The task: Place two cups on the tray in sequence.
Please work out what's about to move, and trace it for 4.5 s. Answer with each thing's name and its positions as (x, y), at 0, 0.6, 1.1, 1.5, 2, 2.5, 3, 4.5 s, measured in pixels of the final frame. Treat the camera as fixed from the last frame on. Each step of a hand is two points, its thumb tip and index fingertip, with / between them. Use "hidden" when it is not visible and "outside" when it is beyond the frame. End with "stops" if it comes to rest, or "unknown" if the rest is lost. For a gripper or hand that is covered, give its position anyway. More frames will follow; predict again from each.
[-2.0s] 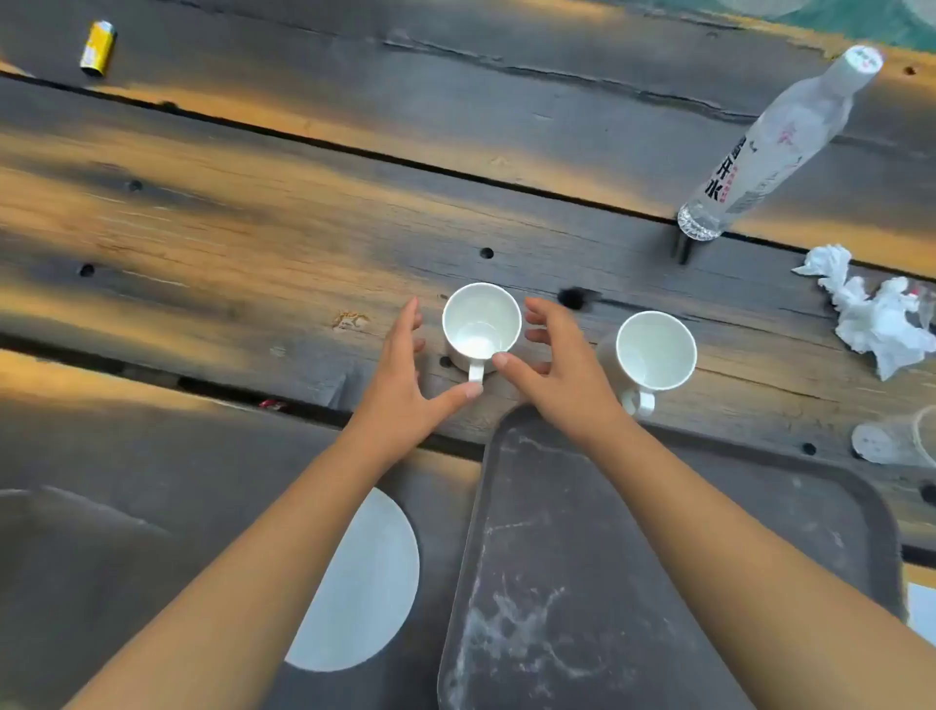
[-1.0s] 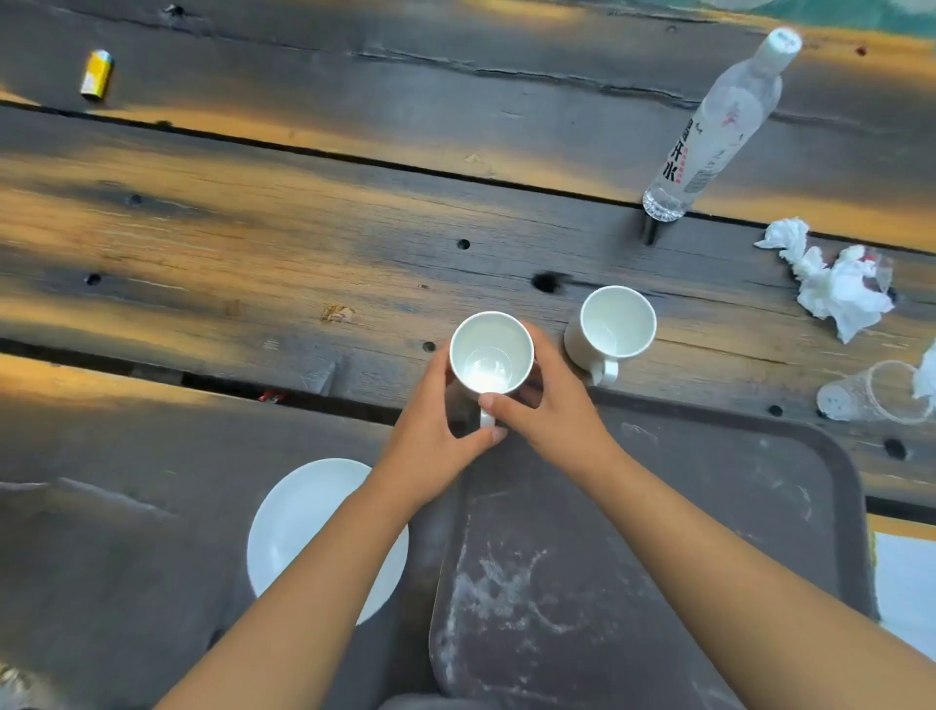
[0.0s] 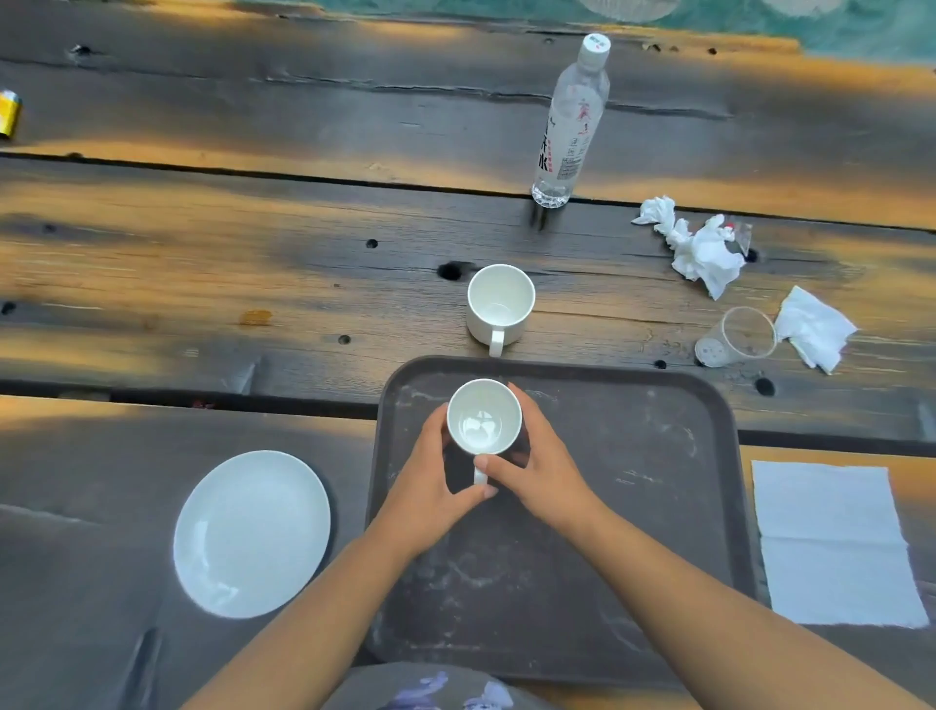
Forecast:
white ceramic cup: (500, 305) (500, 305) (500, 305) (500, 305) (500, 305) (500, 305) (501, 302) (632, 414)
left hand: (501, 487)/(463, 401) (500, 485)/(463, 399) (499, 485)/(462, 398) (497, 488)/(460, 400) (481, 421)/(449, 363) (493, 356)/(456, 288) (508, 352)/(488, 279) (648, 479)/(618, 391)
right hand: (479, 464)/(503, 391) (482, 460)/(506, 386) (483, 461)/(502, 387) (481, 459)/(496, 386) (504, 405)/(530, 346) (500, 333)/(535, 281) (498, 343)/(512, 286) (629, 456)/(641, 391)

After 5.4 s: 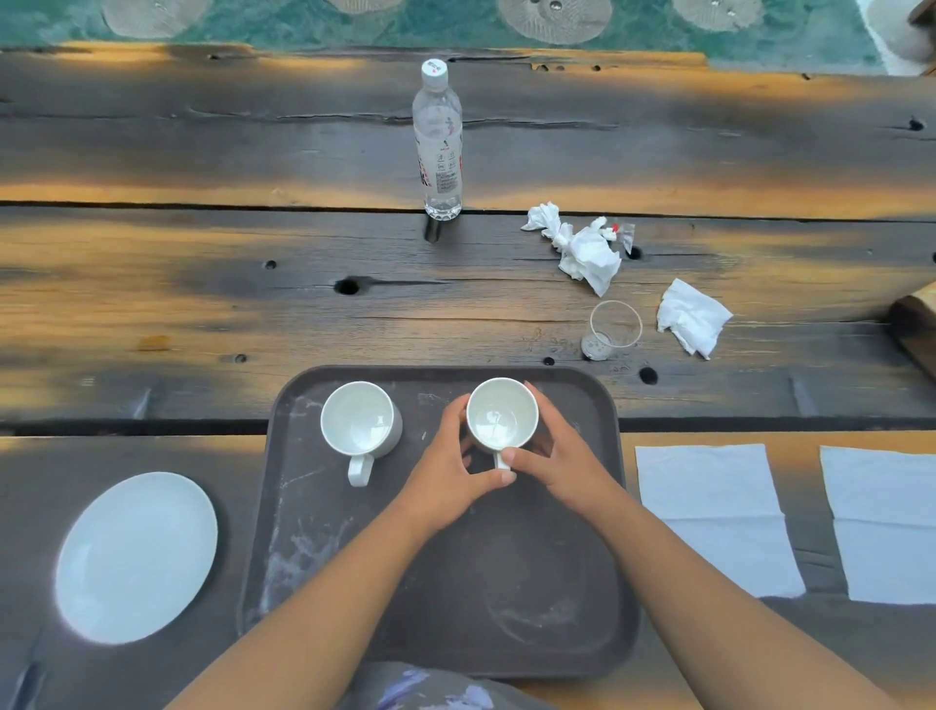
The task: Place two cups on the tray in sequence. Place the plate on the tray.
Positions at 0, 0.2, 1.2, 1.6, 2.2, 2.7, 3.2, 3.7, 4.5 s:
white round plate: (136, 558) (136, 558) (136, 558) (136, 558) (136, 558) (136, 558) (136, 558) (136, 558) (155, 552)
left hand: (515, 478)/(487, 400) (514, 476)/(488, 398) (511, 479)/(458, 391) (479, 509)/(441, 434) (449, 543)/(423, 482) (438, 555)/(424, 511) (333, 577)/(323, 540) (154, 621)/(148, 585) (76, 592)/(59, 596)
right hand: (504, 459)/(520, 389) (506, 457)/(520, 387) (503, 457)/(528, 386) (523, 481)/(550, 429) (511, 548)/(522, 491) (502, 555)/(510, 510) (392, 566)/(401, 519) (255, 573)/(264, 525) (201, 516)/(212, 486)

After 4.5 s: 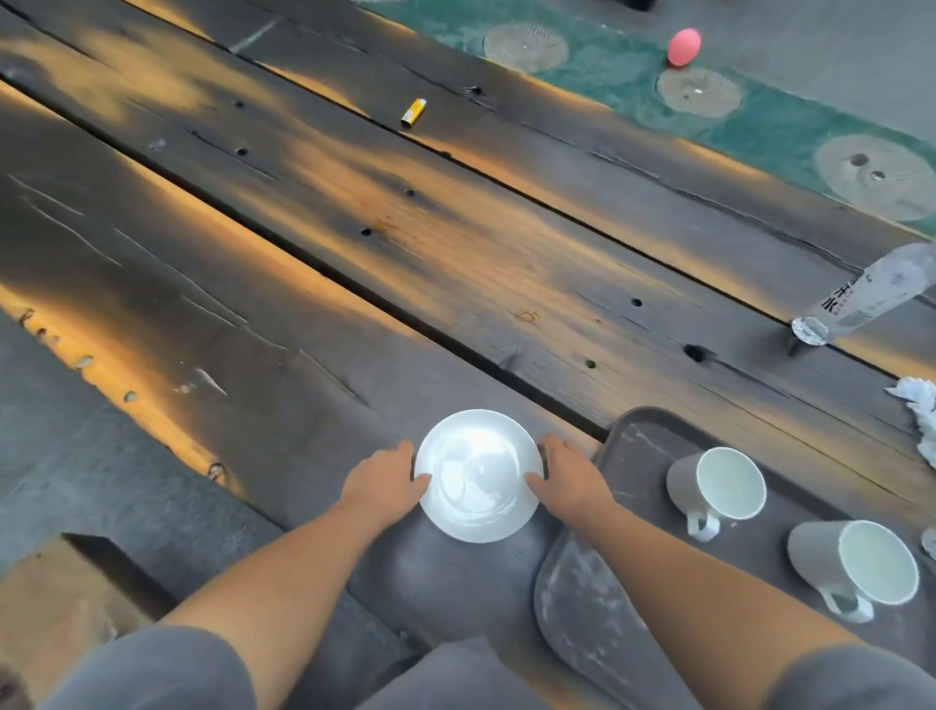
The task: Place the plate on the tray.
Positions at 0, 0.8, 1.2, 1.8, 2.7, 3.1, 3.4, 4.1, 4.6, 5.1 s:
white round plate: (478, 476) (475, 473) (476, 472) (492, 481) (625, 604) (652, 629) (647, 624) (637, 604) stops
left hand: (425, 471)/(406, 465) (423, 450)/(403, 476) (422, 445)/(408, 481) (433, 454)/(419, 490) (566, 543)/(541, 570) (595, 561)/(569, 585) (591, 560)/(566, 584) (585, 543)/(558, 566) (580, 543)/(557, 562) (574, 547)/(558, 565)
right hand: (528, 471)/(537, 452) (529, 458)/(530, 470) (531, 450)/(529, 468) (553, 460)/(548, 473) (703, 611)/(695, 647) (734, 647)/(720, 679) (727, 642)/(715, 672) (715, 624)/(708, 656) stops

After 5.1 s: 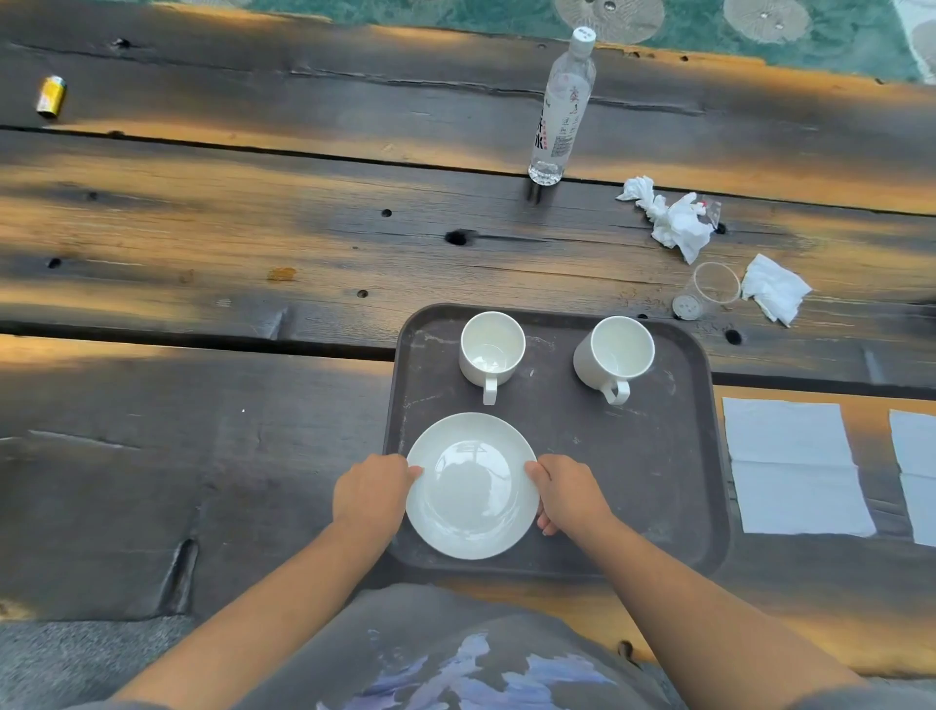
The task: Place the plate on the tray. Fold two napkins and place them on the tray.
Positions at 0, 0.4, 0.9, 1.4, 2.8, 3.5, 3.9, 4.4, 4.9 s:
left hand: (409, 467)/(392, 492) (412, 464)/(393, 489) (427, 476)/(404, 490) (476, 482)/(461, 456) (726, 473)/(703, 460) (767, 456)/(762, 440) (765, 462)/(759, 442) (759, 464)/(758, 456) (755, 467)/(759, 459)
right hand: (537, 462)/(538, 489) (537, 464)/(544, 491) (535, 483)/(553, 496) (528, 491)/(542, 468) (762, 477)/(753, 453) (836, 469)/(825, 449) (834, 471)/(828, 454) (832, 475)/(830, 465) (829, 484)/(830, 476)

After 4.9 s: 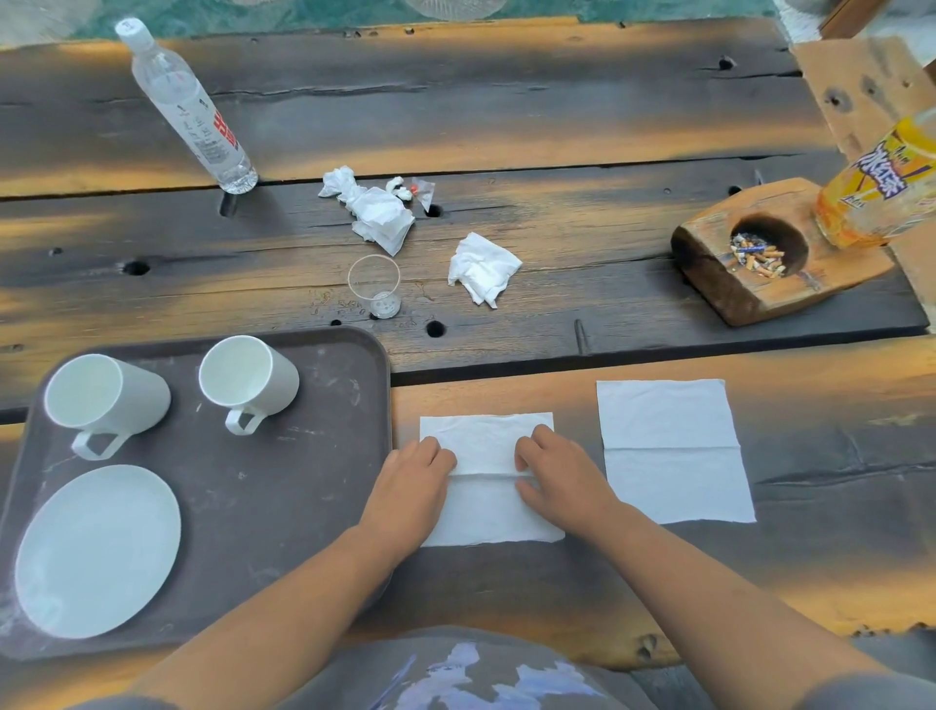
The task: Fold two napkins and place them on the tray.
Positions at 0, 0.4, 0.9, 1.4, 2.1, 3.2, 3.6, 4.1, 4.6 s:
white paper napkin: (488, 477) (488, 478) (483, 480) (482, 494) (472, 527) (266, 539) (269, 527) (277, 522) (277, 523)
left hand: (439, 471)/(454, 459) (432, 468)/(448, 461) (427, 471)/(444, 462) (420, 482)/(427, 488) (405, 524)/(406, 524) (191, 537)/(212, 525) (192, 533)/(202, 539) (200, 525)/(201, 535) (207, 523)/(221, 521)
right hand: (520, 476)/(523, 466) (526, 473)/(527, 473) (525, 469)/(516, 461) (539, 488)/(528, 485) (526, 506)/(525, 507) (340, 508)/(317, 511) (333, 501)/(321, 512) stops

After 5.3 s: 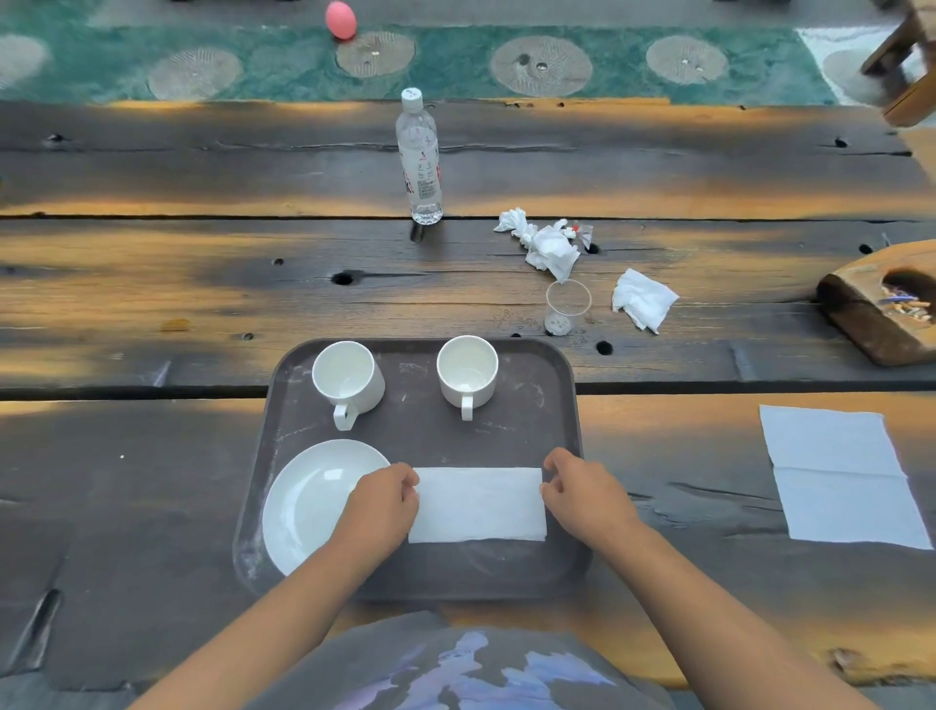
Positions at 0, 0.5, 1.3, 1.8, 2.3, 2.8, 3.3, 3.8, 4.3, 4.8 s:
white paper napkin: (839, 474) (839, 474) (839, 474) (836, 472) (834, 475) (836, 473) (853, 472) (796, 513) (631, 530) (505, 520)
left hand: (405, 486)/(415, 480) (510, 483)/(512, 473) (773, 505)/(761, 503) (799, 467)/(788, 447) (784, 469)/(772, 455) (779, 457)/(782, 459) (785, 472)/(802, 470) (721, 493)/(717, 500) (557, 493)/(548, 500) (451, 497)/(455, 493)
right hand: (552, 479)/(552, 476) (617, 499)/(613, 487) (902, 519)/(887, 503) (900, 497)/(885, 466) (884, 493)/(889, 477) (886, 484)/(897, 481) (901, 489)/(924, 491) (846, 492)/(869, 508) (694, 498)/(703, 511) (556, 482)/(556, 496)

